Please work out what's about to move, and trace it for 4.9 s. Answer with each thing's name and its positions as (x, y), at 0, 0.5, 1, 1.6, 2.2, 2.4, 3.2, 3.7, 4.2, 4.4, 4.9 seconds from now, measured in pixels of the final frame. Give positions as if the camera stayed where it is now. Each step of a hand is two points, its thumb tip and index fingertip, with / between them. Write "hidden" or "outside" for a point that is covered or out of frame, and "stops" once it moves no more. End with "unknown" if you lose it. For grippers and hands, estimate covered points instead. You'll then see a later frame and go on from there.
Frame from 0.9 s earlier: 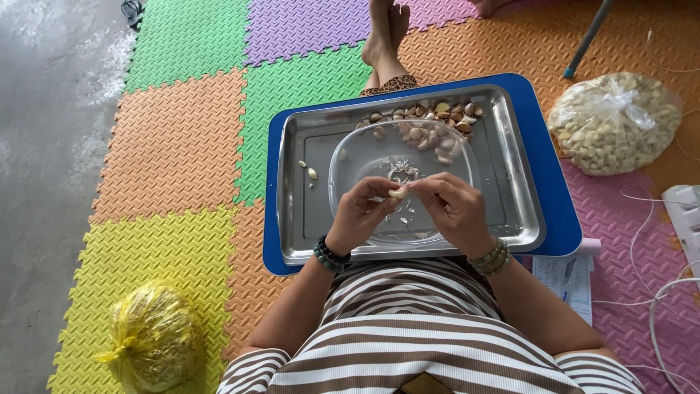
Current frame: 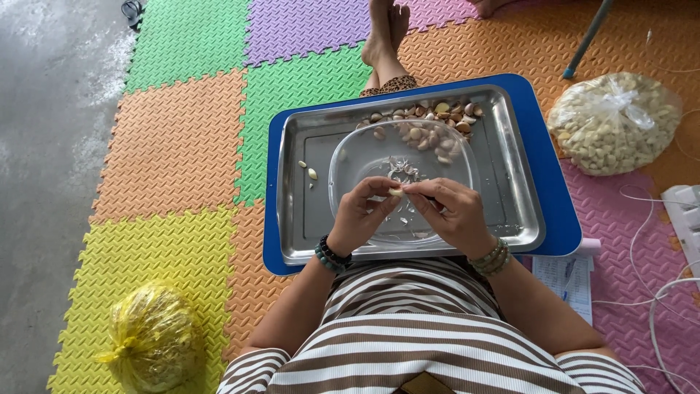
right hand: (409, 193)/(406, 188) (408, 192)/(405, 187) (409, 192)/(405, 187) (416, 184)/(411, 177) (409, 191)/(404, 181) (408, 190)/(404, 184) (407, 192)/(404, 182) (411, 190)/(406, 185) (411, 190)/(405, 186) (415, 187)/(409, 182) (410, 186)/(407, 170)

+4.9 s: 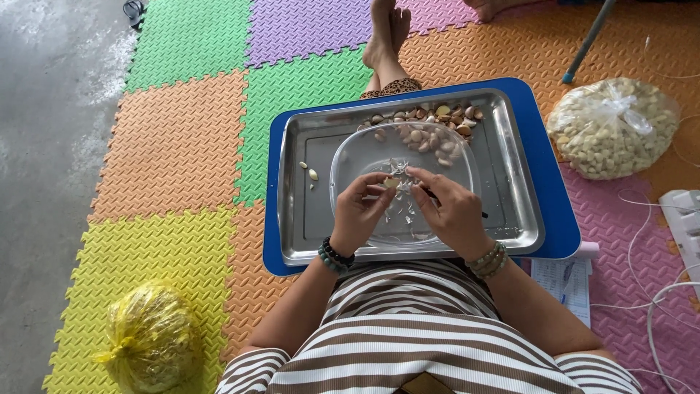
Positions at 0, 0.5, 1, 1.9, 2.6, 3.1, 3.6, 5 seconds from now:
garlic clove: (390, 183) (398, 190) (395, 190) (398, 192) (394, 188) (396, 189) (402, 193) (394, 187)
left hand: (393, 191)/(389, 178) (402, 200)/(395, 185) (401, 197)/(395, 182) (404, 202)/(397, 186) (396, 196)/(393, 182) (403, 199)/(398, 183) (407, 205)/(401, 190) (396, 193)/(391, 185)
right hand: (412, 187)/(409, 172) (414, 187)/(408, 182) (409, 191)/(404, 182) (412, 189)/(406, 186) (409, 190)/(403, 180) (412, 190)/(405, 186) (412, 189)/(406, 184) (413, 188)/(408, 182)

